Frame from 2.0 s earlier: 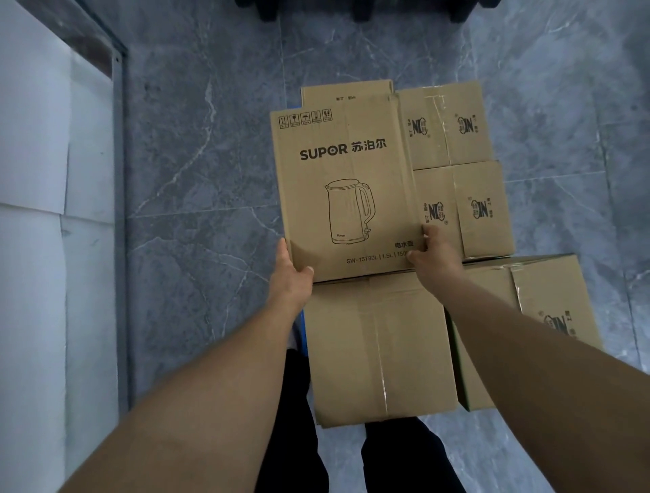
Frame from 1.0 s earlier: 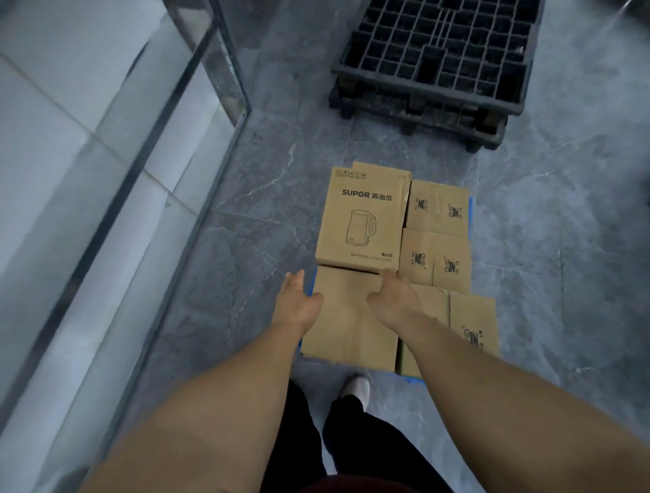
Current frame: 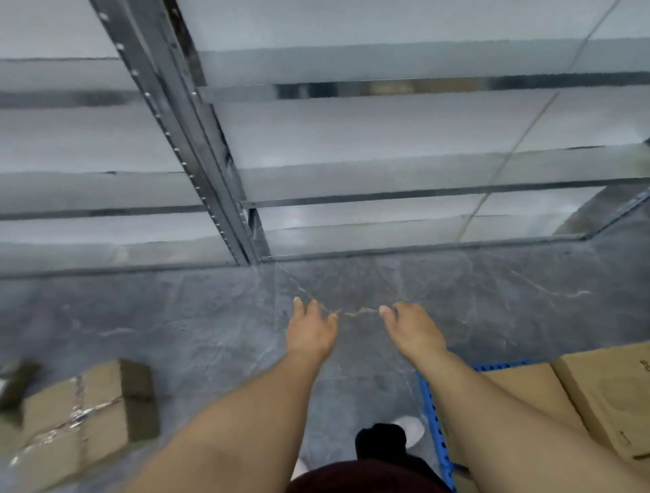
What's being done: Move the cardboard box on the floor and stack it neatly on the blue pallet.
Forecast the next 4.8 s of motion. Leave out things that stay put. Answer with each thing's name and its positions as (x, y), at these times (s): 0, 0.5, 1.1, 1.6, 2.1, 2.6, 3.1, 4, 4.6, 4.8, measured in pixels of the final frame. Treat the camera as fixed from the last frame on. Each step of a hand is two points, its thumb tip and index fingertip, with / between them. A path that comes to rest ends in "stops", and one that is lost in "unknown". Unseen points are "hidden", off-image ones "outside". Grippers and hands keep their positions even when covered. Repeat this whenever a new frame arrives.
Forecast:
large box with crossed blue-printed tape: (86, 422) (86, 422) (86, 422) (86, 422) (86, 422) (86, 422) (79, 425) outside outside outside
left hand: (331, 311)/(309, 296) (157, 372)/(124, 378) (51, 452)/outside outside outside (80, 433)/(62, 472) (97, 433)/(98, 462) outside outside outside
right hand: (382, 307)/(393, 317) (205, 336)/(213, 308) (84, 379)/(92, 351) outside/(10, 361) (9, 376)/(11, 366) (84, 379)/(80, 363) (92, 382)/(95, 367) outside outside outside

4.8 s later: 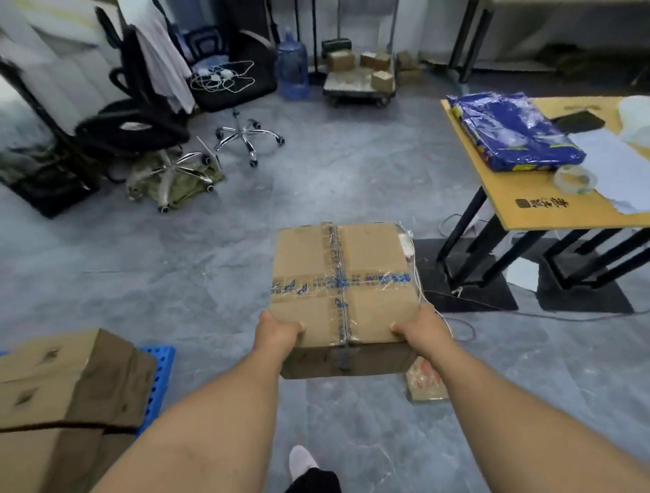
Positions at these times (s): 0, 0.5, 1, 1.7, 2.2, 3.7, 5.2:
large box with crossed blue-printed tape: (343, 293) (215, 243) (143, 197) outside outside outside outside
left hand: (301, 321)/(276, 315) (182, 283)/(158, 285) (121, 232)/(82, 250) outside outside outside outside
right hand: (390, 327)/(405, 321) (259, 253)/(279, 239) (190, 190)/(201, 180) (20, 224)/(32, 211) outside (3, 346)/outside outside

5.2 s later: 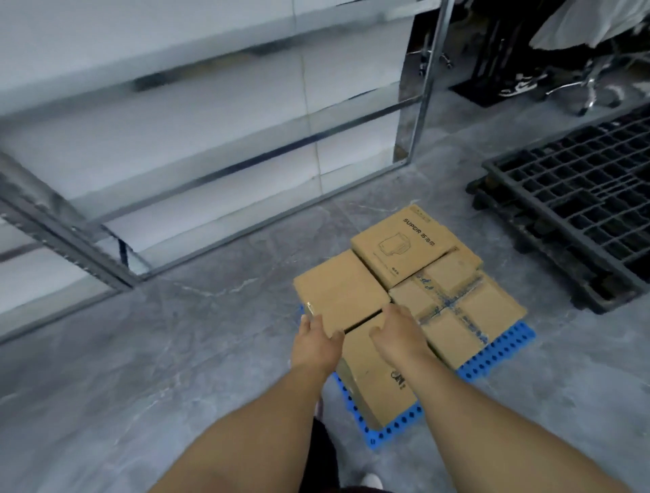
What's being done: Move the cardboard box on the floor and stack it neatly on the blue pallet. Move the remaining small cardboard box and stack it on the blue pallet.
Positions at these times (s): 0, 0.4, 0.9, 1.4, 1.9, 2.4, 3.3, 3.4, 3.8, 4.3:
left hand: (338, 327)/(314, 311) (237, 332)/(211, 329) (122, 356)/(104, 356) outside outside outside outside outside outside outside
right hand: (374, 323)/(383, 303) (279, 323)/(290, 297) (159, 338)/(185, 311) outside/(2, 366) outside outside outside outside outside outside

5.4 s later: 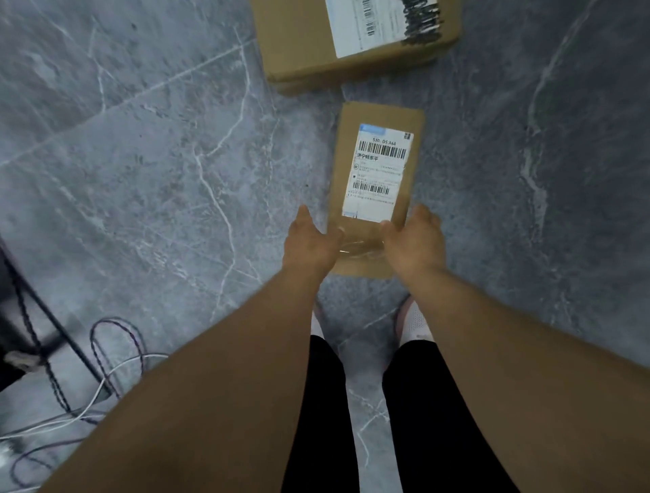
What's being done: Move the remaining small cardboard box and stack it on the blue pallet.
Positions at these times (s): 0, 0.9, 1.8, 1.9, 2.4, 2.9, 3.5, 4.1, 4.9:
narrow box with barcode shipping label: (374, 183) (302, 218) hidden hidden hidden hidden outside outside outside
left hand: (339, 224)/(301, 202) (294, 400)/(222, 299) unknown
right hand: (387, 217)/(409, 206) (412, 358)/(405, 296) unknown

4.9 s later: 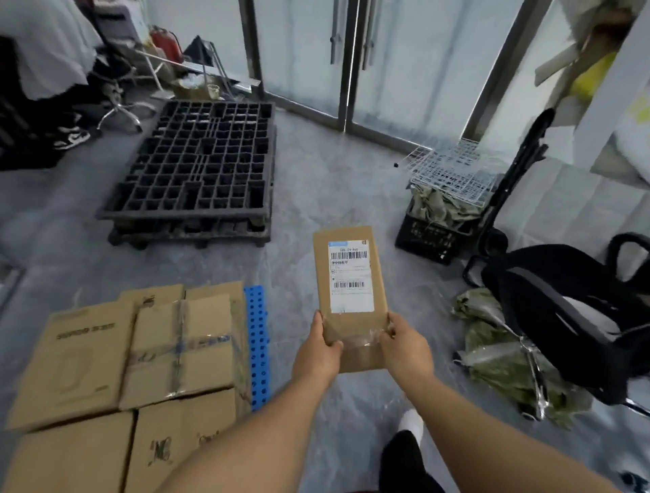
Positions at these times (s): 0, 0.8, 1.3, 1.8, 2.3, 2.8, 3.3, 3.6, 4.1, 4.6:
narrow box with barcode shipping label: (351, 295) (267, 211) (210, 220) (190, 272) (194, 299) (197, 295) (201, 280) (201, 280) (201, 280) hidden
left hand: (338, 337)/(315, 303) (283, 235)/(255, 231) (234, 235)/(209, 240) (212, 281)/(196, 290) (229, 308)/(227, 315) (230, 293)/(227, 301) (223, 258)/(214, 268) (237, 243)/(228, 262) (268, 272)/(260, 300) (314, 403)/(325, 454)
right hand: (381, 329)/(377, 317) (299, 216)/(292, 211) (240, 215)/(233, 216) (219, 258)/(211, 263) (222, 282)/(215, 288) (224, 278)/(216, 283) (224, 243)/(218, 249) (229, 227)/(224, 234) (235, 250)/(223, 264) (265, 383)/(252, 395)

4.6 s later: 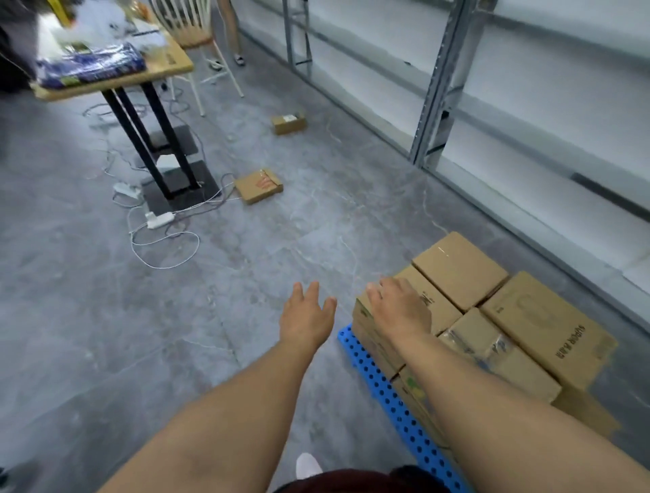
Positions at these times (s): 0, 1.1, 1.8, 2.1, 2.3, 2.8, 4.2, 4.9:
left hand: (331, 293)/(311, 276) (263, 120)/(249, 110) (272, 66)/(265, 59) (287, 51)/(279, 46) (300, 42)/(292, 36) (295, 37)/(286, 37) (277, 40)/(270, 41) (280, 106)/(277, 107)
right hand: (373, 281)/(379, 284) (288, 112)/(295, 113) (286, 49)/(295, 52) (302, 39)/(309, 42) (312, 31)/(319, 34) (308, 28)/(314, 34) (287, 36)/(292, 42) (286, 109)/(289, 115)

